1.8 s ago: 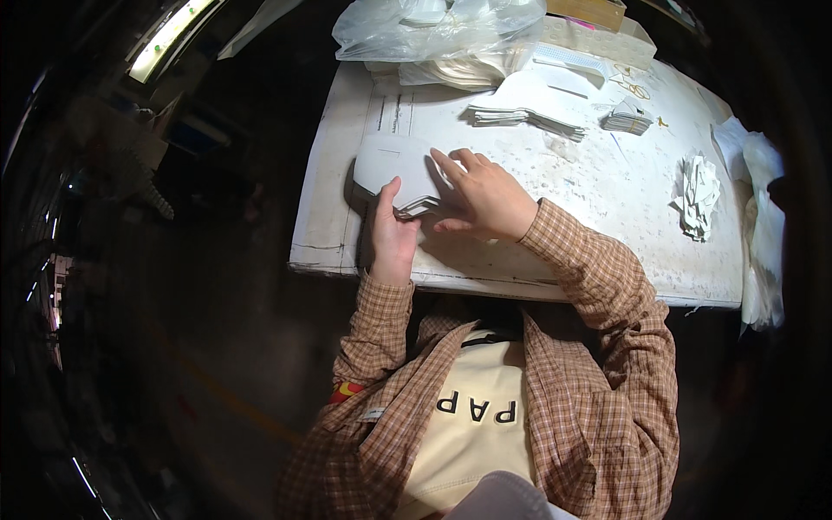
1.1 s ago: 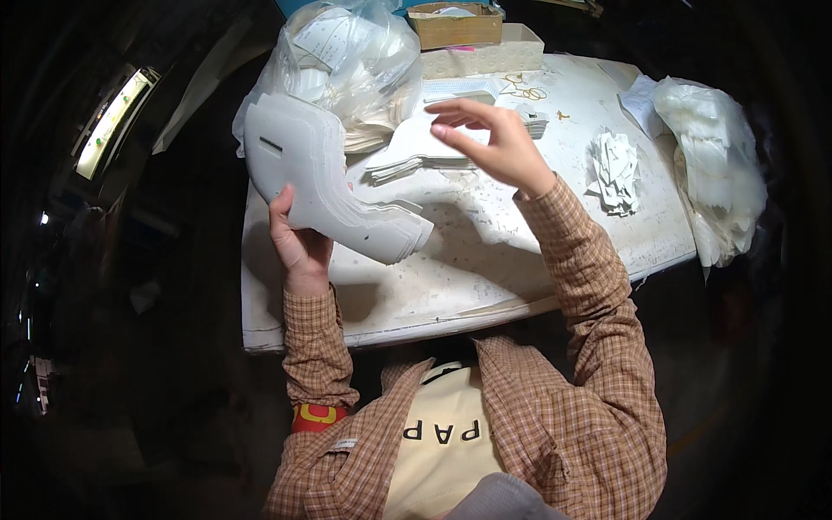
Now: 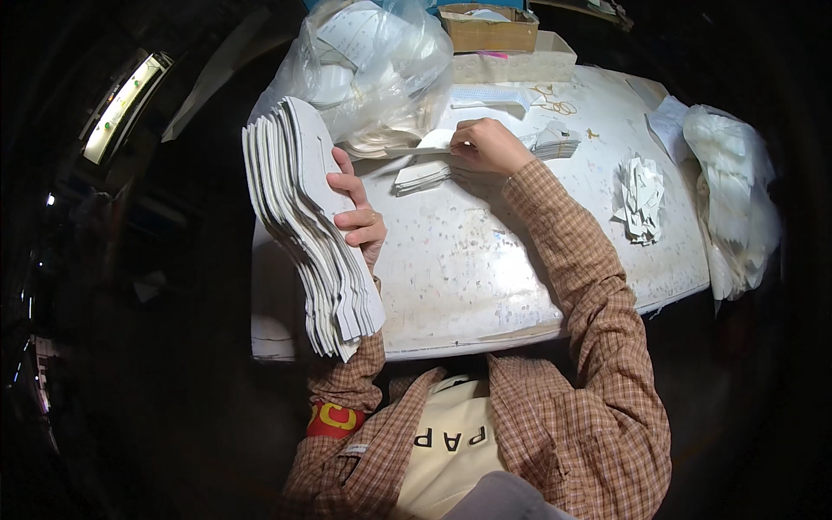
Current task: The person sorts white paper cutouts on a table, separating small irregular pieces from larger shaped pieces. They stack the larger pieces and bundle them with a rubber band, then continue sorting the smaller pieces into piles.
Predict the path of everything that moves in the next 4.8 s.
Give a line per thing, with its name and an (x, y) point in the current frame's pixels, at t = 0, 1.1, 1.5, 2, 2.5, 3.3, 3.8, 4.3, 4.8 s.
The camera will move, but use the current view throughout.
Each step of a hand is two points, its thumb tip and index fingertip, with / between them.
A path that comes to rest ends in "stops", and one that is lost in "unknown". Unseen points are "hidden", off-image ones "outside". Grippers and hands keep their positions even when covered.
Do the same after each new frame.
stack of large curved white cutouts: (309, 227) (378, 188) (365, 187) (384, 194) (403, 199) (466, 290) (443, 240) (437, 236) (442, 249)
stack of medium white cutouts: (439, 164) (449, 148) (440, 160) (443, 147) (469, 105) (486, 240) (423, 166) (411, 164) (420, 176)
left hand: (289, 224)/(338, 149) (349, 191)/(362, 172) (336, 192)/(353, 169) (351, 192)/(371, 173) (367, 187)/(388, 176) (453, 207)/(465, 204) (389, 182)/(409, 180) (395, 185)/(411, 181) (392, 190)/(409, 186)
right hand: (457, 156)/(457, 147) (465, 149)/(460, 126) (464, 160)/(468, 141) (451, 160)/(454, 138) (479, 109)/(491, 77) (485, 214)/(455, 173) (449, 169)/(449, 136) (438, 168)/(456, 168) (512, 96)/(518, 98)

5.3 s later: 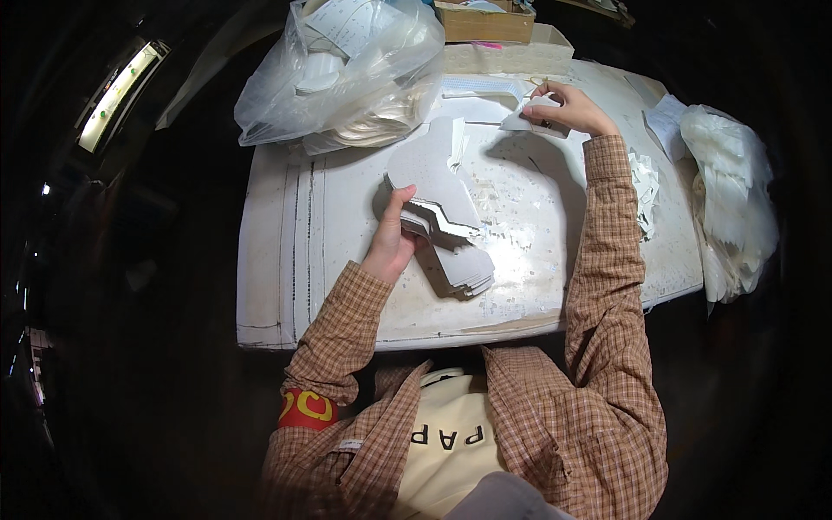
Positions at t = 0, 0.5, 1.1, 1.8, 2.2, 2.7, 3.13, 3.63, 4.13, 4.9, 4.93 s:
stack of large curved white cutouts: (442, 250) (450, 252) (446, 236) (438, 225) (481, 273) (467, 277) (450, 269) (394, 295) (396, 284) (421, 297) (421, 297)
stack of medium white cutouts: (433, 175) (447, 208) (435, 194) (419, 183) (455, 229) (437, 226) (428, 221) (349, 239) (352, 242) (399, 245) (393, 249)
small banded bundle of cutouts: (537, 117) (428, 154) (396, 167) (377, 149) (416, 180) (373, 164) (341, 232) (405, 224) (472, 217) (413, 231) (400, 236)
yellow rubber band: hidden hidden (559, 103) (513, 131) hidden hidden hidden hidden hidden hidden hidden
left hand: (411, 188)/(422, 191) (406, 190)/(420, 186) (362, 190)/(397, 178) (361, 186)/(378, 172) (395, 220)/(408, 197) (377, 221)/(427, 211) (389, 223)/(419, 215) (297, 264)/(364, 229) (311, 262)/(360, 234) (375, 255)/(395, 246) (373, 255)/(393, 246)
right hand: (521, 114)/(530, 99) (410, 134)/(448, 140) (568, 116)/(566, 106) (513, 124)/(512, 108) (563, 210)/(531, 193) (515, 261)/(463, 232) (552, 202)/(536, 185) (362, 228)/(356, 207) (473, 247)/(448, 198) (425, 238)/(442, 184) (409, 241)/(429, 186)

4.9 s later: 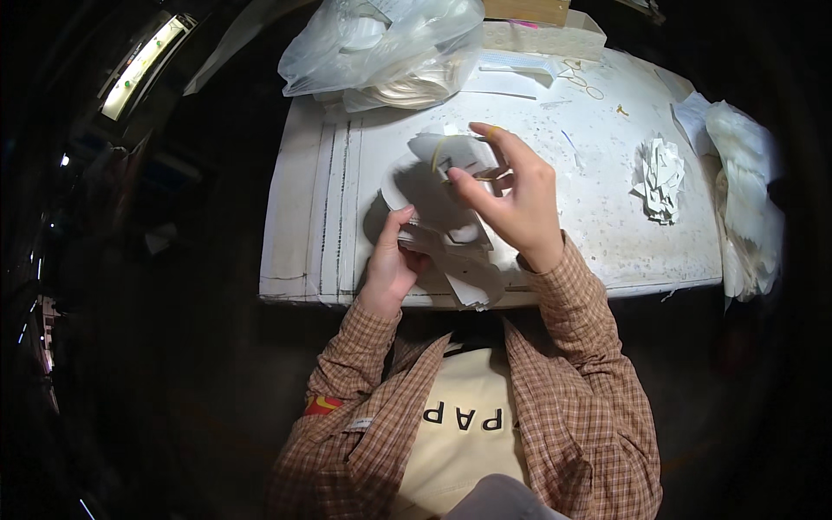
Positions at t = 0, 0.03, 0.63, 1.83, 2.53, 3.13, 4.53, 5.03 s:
stack of large curved white cutouts: (449, 257) (448, 258) (450, 271) (447, 280) (457, 323) (475, 221) (421, 228) (473, 237)
stack of medium white cutouts: (429, 201) (422, 206) (443, 229) (429, 233) (513, 291) (452, 175) (373, 193) (432, 218)
small banded bundle of cutouts: (458, 161) (444, 164) (420, 190) (363, 229) (467, 263) (399, 167) (328, 211) (366, 160)
yellow rubber band: hidden hidden hidden (543, 228) (482, 282) (507, 256) (496, 272) (432, 292)
left hand: (404, 209)/(424, 205) (402, 208)/(422, 204) (395, 218)/(413, 199) (375, 238)/(429, 215) (440, 253)/(476, 228) (361, 210)/(403, 179) (372, 237)/(413, 241) (423, 227)/(471, 233)
right hand: (462, 183)/(480, 135) (445, 186)/(468, 135) (427, 215)/(435, 163) (561, 272)/(495, 171) (497, 329)/(447, 263) (554, 284)/(562, 284) (632, 278)/(624, 284) (546, 197)/(487, 174)

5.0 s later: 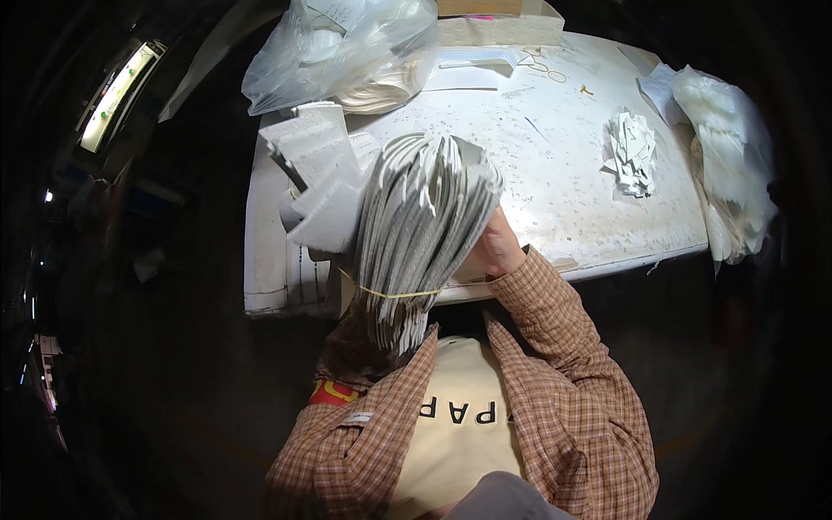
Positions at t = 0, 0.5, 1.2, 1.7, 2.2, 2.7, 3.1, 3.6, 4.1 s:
stack of large curved white cutouts: (435, 234) (473, 275) (464, 234) (508, 224) (687, 217) (684, 200) (688, 220) stops
stack of medium white cutouts: (390, 221) (455, 261) (446, 205) (478, 175) (679, 183) (700, 183) (703, 192) stops
small banded bundle of cutouts: (316, 175) (416, 226) (403, 179) (520, 150) (693, 167) (721, 194) (732, 211) stops
yellow rubber band: (397, 294) (570, 200) (441, 200) (473, 176) hidden hidden hidden hidden hidden
pile of small white paper pieces: (630, 153) (630, 153) (630, 153) (630, 153) (630, 153) (630, 153) (620, 151) (470, 164) (447, 179)
left hand: (382, 231)/(433, 231) (372, 234)/(410, 209) (365, 206)/(412, 184) (494, 199)/(447, 170) (524, 238)/(530, 216) (477, 259)/(485, 246) (413, 254)/(418, 239) (434, 139)/(432, 126) (443, 146)/(442, 126)
right hand: (497, 188)/(441, 171) (570, 290)/(514, 146) (556, 190)/(541, 159) (499, 244)/(502, 209) (686, 247)/(700, 223) (702, 197)/(715, 183) (620, 131)/(635, 131) (464, 127)/(462, 109) (460, 236)/(471, 224)

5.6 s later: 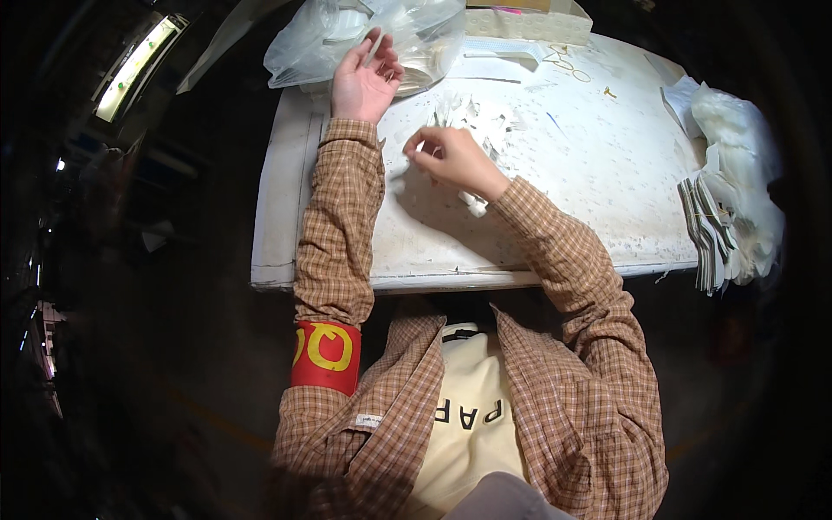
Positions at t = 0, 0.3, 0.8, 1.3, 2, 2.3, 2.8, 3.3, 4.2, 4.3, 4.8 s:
clear plastic scrap: hidden hidden hidden hidden hidden (499, 137) (551, 103) stops
flat white paper piece: hidden hidden hidden hidden hidden hidden hidden (486, 110) (477, 165) (476, 178) (502, 207)
left hand: (367, 45)/(380, 33) (356, 32)/(385, 13) (478, 73)/(533, 79) (509, 163)/(507, 152) (476, 135)/(471, 123) (486, 151)/(482, 121) (445, 107)/(444, 101) (472, 120)/(456, 100) (420, 112)/(411, 91) (427, 106)/(420, 88) (434, 100)/(436, 88)
right hand: (406, 160)/(404, 148) (397, 214)/(380, 196) (389, 248)/(375, 230) (472, 199)/(459, 187) (491, 160)/(501, 158) (494, 132)/(497, 138) (567, 104)/(575, 103) (499, 128)/(506, 136) (483, 171)/(483, 156) (481, 186)/(477, 167) (496, 202)/(498, 190)

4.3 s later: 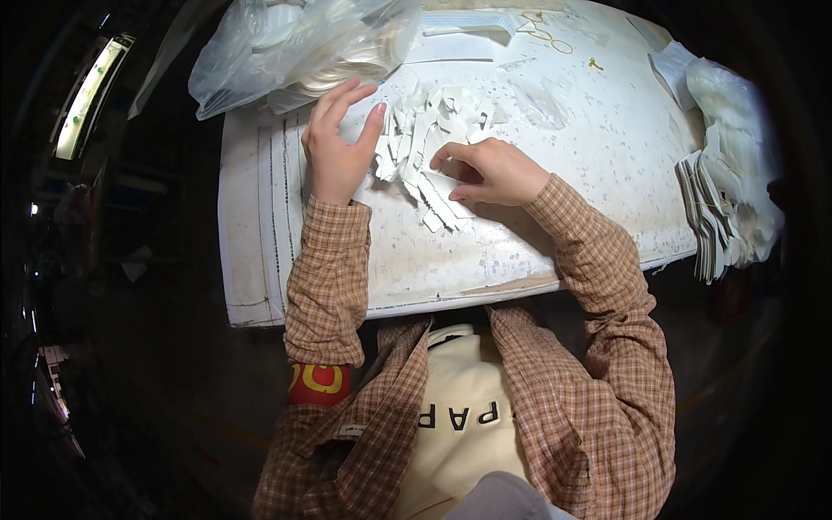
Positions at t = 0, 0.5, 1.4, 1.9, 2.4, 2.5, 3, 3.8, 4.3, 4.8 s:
flat white paper piece: (450, 192) (483, 223) (479, 230) stops
pointed notched white paper piece: hidden hidden (447, 141) (364, 96) (383, 98) (381, 97) (376, 100) (419, 116) hidden hidden
left hand: (384, 110)/(372, 89) (389, 106)/(390, 91) (426, 134)/(420, 121) (357, 101)/(364, 90) (376, 111)/(377, 92) (376, 110)/(375, 92) (379, 110)/(378, 94) (414, 123)/(422, 105) (381, 109)/(445, 94) (341, 103)/(342, 134)
right hand: (457, 193)/(450, 171) (476, 209)/(477, 195) (456, 139)/(455, 125) (457, 150)/(463, 145) (499, 90)/(503, 84) (473, 114)/(479, 105) (524, 109)/(516, 97) (521, 108)/(529, 111) (369, 151)/(382, 144) (425, 161)/(406, 145)

